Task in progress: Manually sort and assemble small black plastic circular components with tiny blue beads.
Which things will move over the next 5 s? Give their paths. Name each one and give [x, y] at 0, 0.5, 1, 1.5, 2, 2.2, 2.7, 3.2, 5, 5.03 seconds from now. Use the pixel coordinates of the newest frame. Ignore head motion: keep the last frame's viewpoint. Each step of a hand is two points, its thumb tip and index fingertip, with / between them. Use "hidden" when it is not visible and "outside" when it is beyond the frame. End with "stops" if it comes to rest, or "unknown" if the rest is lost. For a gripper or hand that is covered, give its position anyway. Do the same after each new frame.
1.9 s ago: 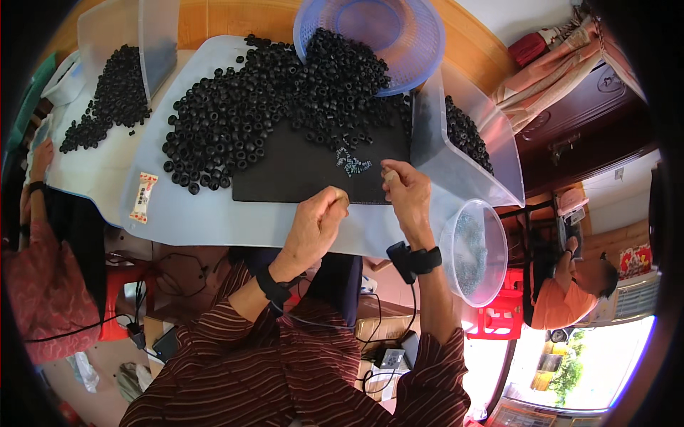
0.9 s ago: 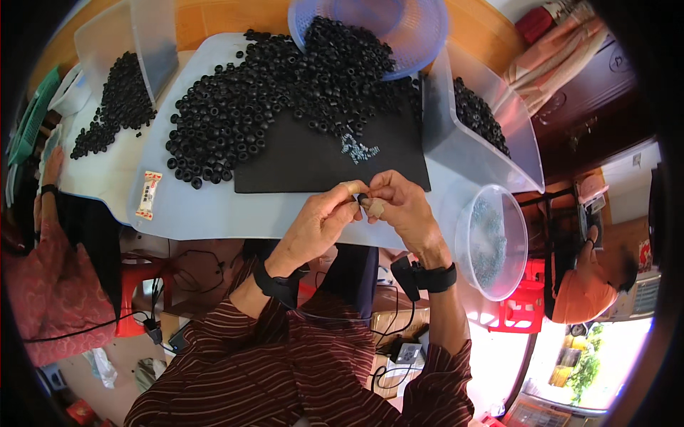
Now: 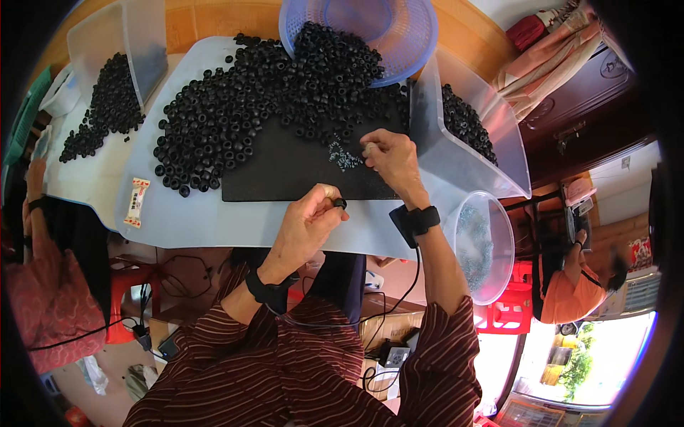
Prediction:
right hand: [368, 150]/[365, 142] [376, 155]/[372, 146] [375, 144]/[374, 142] [372, 153]/[369, 146] [350, 194]/[348, 183] [349, 200]/[343, 194] [366, 145]/[361, 136] [355, 135]/[349, 129] [353, 200]/[344, 192] [354, 201]/[345, 192]

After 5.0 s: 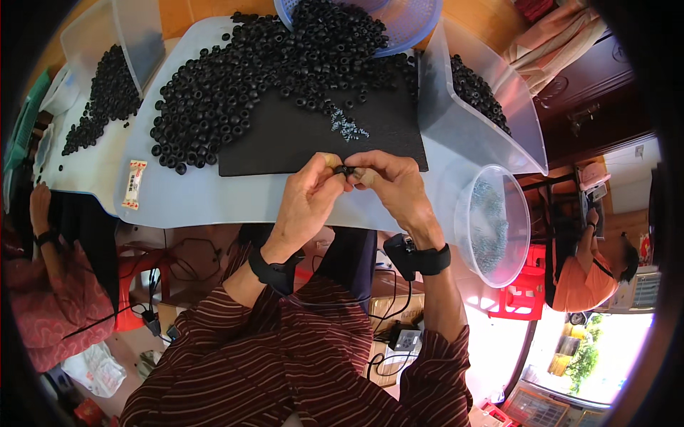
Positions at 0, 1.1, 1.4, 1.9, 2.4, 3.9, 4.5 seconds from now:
small black plastic insert: [348, 171] [370, 180] [374, 182] [375, 187] [363, 178] [354, 168] [347, 170]
right hand: [358, 173]/[348, 165] [387, 149]/[382, 141] [388, 162]/[390, 156] [379, 194]/[378, 184] [364, 184]/[364, 173] [362, 165]/[355, 156] [355, 168]/[349, 159]

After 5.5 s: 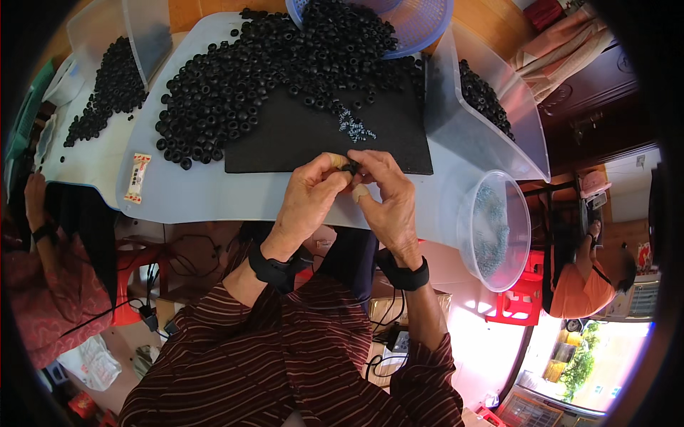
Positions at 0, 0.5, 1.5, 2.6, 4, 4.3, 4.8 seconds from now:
black plastic ring: [348, 169] [355, 177] [355, 174] [369, 173] [360, 195] [359, 183] [362, 179]
left hand: [344, 175]/[353, 169] [348, 184]/[354, 182] [345, 176]/[355, 169] [357, 173]/[364, 175] [357, 181]/[356, 158] [379, 197]/[361, 156] [384, 187]/[374, 168]
right hand: [358, 184]/[352, 155] [358, 187]/[361, 164] [355, 185]/[361, 162] [364, 183]/[374, 160] [350, 209]/[352, 176] [352, 197]/[355, 172] [357, 190]/[359, 170]

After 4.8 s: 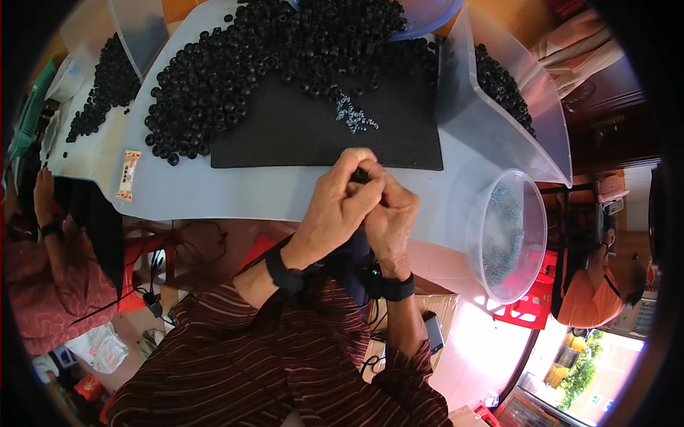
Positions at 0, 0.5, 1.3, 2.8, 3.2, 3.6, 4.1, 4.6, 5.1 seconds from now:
black plastic ring: hidden hidden hidden [365, 94] [332, 150] [332, 151] [330, 151] [347, 151] [332, 152]
left hand: [384, 185]/[375, 164] [384, 176]/[380, 168] [358, 166]/[358, 188] [326, 152]/[338, 161] [316, 142]/[328, 140] [326, 151]/[335, 144] [326, 154]/[333, 145] [338, 156]/[340, 144] [332, 157]/[334, 145]
right hand: [355, 188]/[358, 166] [367, 182]/[364, 166] [363, 190]/[366, 165] [370, 101]/[364, 85] [337, 157]/[323, 135] [378, 106]/[372, 97] [379, 109]/[374, 97] [362, 151]/[354, 140] [399, 121]/[396, 114]

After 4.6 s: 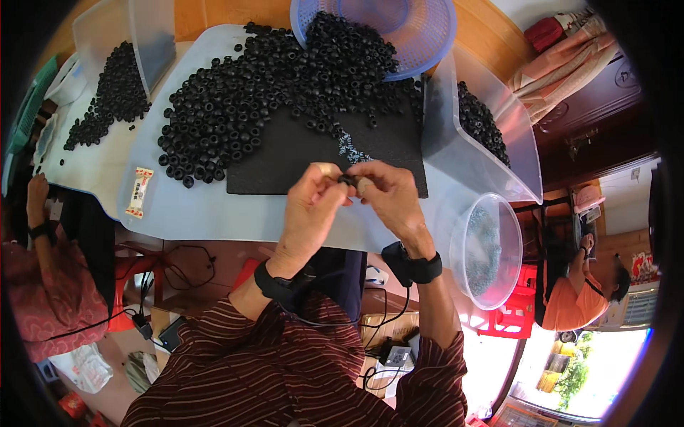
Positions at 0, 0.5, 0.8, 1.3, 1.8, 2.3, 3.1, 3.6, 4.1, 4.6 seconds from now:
small black plastic insert: hidden hidden hidden hidden hidden hidden hidden [387, 155] [347, 187] [343, 185]
right hand: [357, 180]/[351, 171] [389, 153]/[386, 146] [387, 147]/[386, 140] [369, 137]/[364, 129] [350, 184]/[346, 175] [351, 185]/[346, 176] [349, 190]/[349, 179] [387, 163]/[388, 151] [357, 189]/[348, 177] [354, 187]/[348, 177]

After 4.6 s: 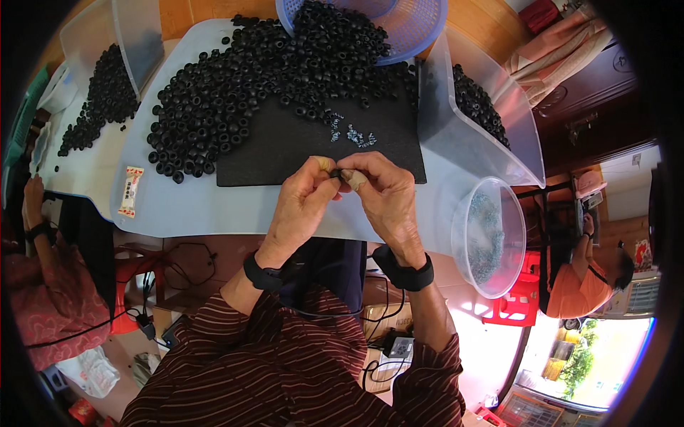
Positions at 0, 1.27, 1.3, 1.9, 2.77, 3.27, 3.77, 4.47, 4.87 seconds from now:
black plastic ring: [335, 173] [339, 180] [339, 180] [343, 184] [338, 182] [342, 190] stops
left hand: [335, 180]/[339, 175] [339, 187]/[349, 180] [340, 187]/[349, 179] [332, 187]/[340, 187] [333, 177]/[341, 175] [335, 185]/[341, 176] [342, 196]/[348, 189] [333, 192]/[343, 190] [338, 194]/[346, 195]
right hand: [351, 175]/[344, 165] [351, 183]/[347, 168] [352, 184]/[347, 168] [342, 197]/[345, 169] [347, 194]/[348, 176] [339, 205]/[344, 197] [353, 192]/[351, 177] [346, 206]/[344, 175] [342, 205]/[345, 176]

